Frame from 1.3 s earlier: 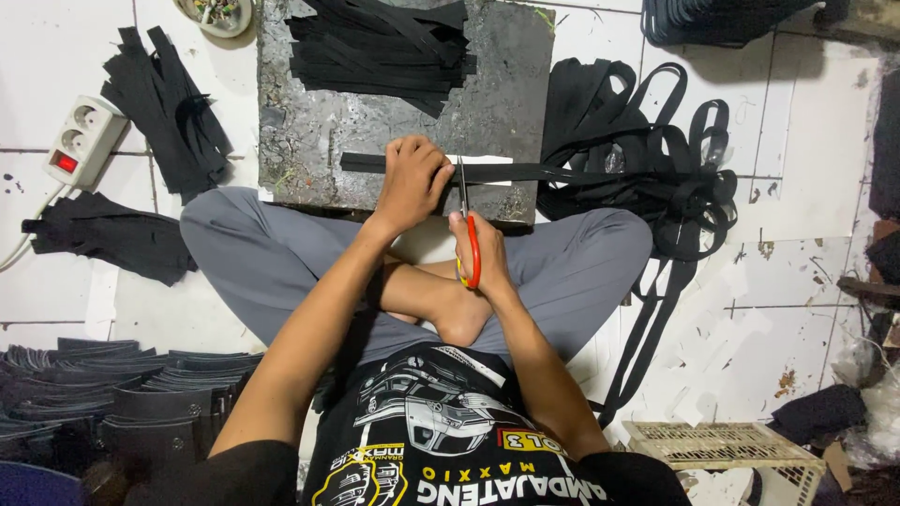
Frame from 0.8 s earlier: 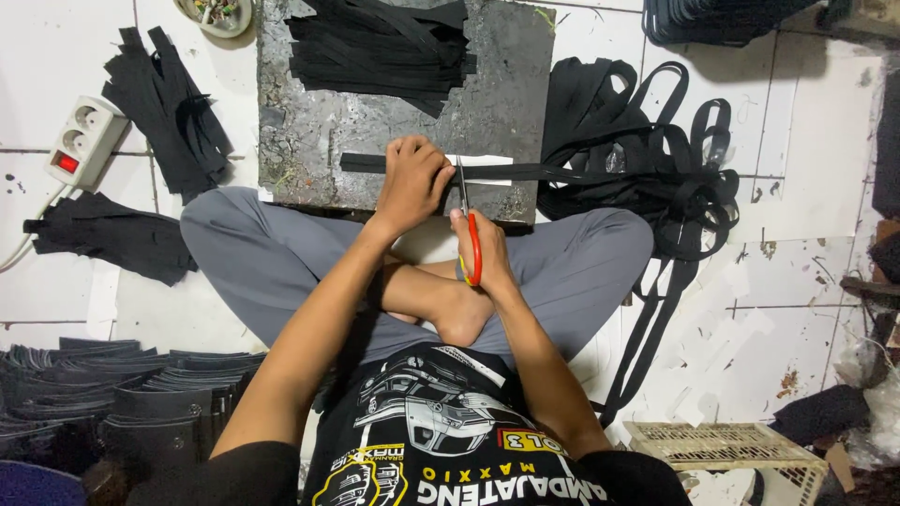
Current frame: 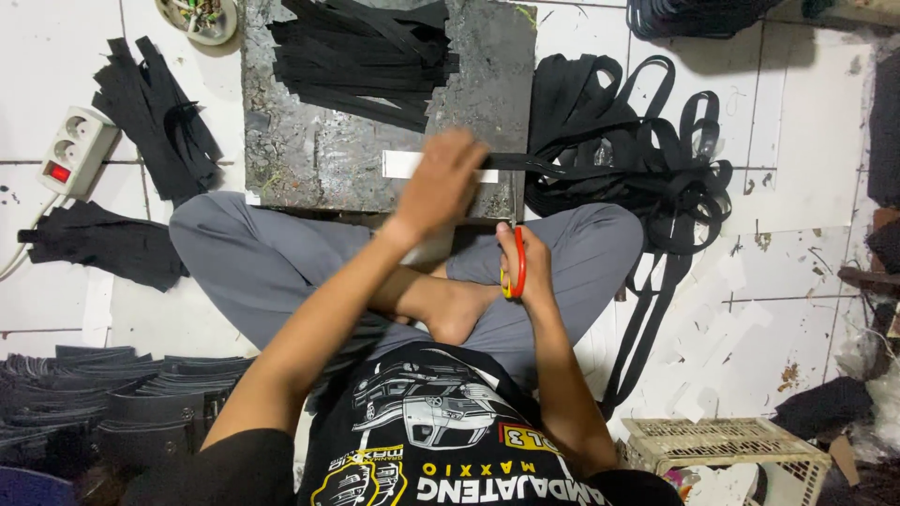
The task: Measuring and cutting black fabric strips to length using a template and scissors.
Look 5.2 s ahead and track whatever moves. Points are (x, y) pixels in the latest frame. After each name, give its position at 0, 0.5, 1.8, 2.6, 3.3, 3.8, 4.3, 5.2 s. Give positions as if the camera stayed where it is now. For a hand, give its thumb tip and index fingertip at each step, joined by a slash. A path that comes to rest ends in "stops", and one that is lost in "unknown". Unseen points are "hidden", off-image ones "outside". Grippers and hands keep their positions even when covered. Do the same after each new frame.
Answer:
red and yellow handled scissors: (516, 250) (514, 240) (507, 237) (508, 237) (502, 235) (458, 236) (461, 230) (460, 228)
long black fabric strap: (534, 164) (538, 170) (531, 166) (532, 168) (530, 165) (514, 160) stops
left hand: (470, 177)/(477, 141) (461, 216)/(458, 170) (486, 211)/(481, 161) (484, 212)/(480, 162) (481, 207)/(476, 160) (434, 166)/(428, 165) stops
right hand: (499, 225)/(498, 247) (500, 218)/(493, 235) (491, 219)/(491, 238) (492, 219)/(491, 237) (487, 218)/(492, 240) (441, 220)/(447, 238) (444, 214)/(448, 236) (446, 211)/(446, 233)

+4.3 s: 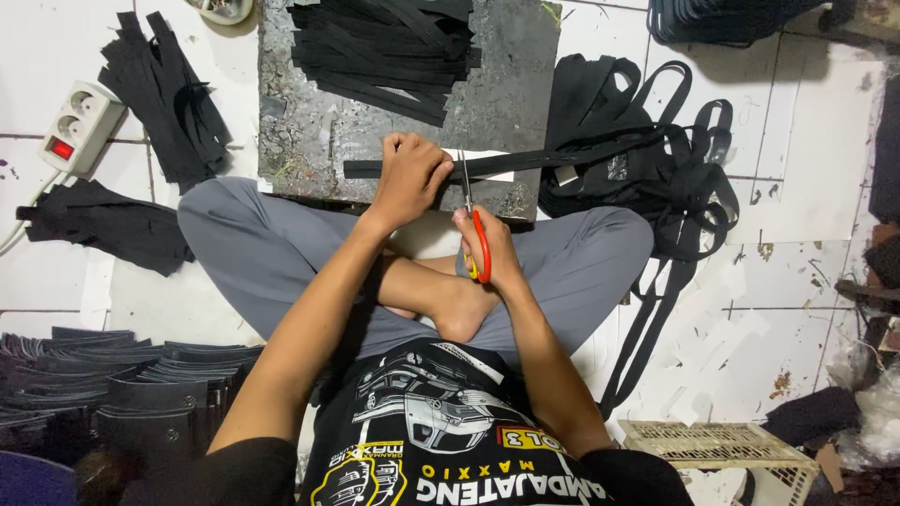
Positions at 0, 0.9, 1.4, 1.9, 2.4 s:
red and yellow handled scissors: (474, 228) (473, 226) (473, 226) (472, 229) (502, 239)
short black fabric strip: hidden hidden hidden (391, 169) (377, 125)
left hand: (451, 165)/(444, 164) (452, 167)/(445, 166) (454, 169)/(446, 167) (453, 168)/(446, 166) (430, 114)/(427, 108)
right hand: (458, 211)/(460, 233) (460, 208)/(458, 230) (462, 208)/(456, 228) (463, 209)/(459, 228) (485, 225)/(487, 242)

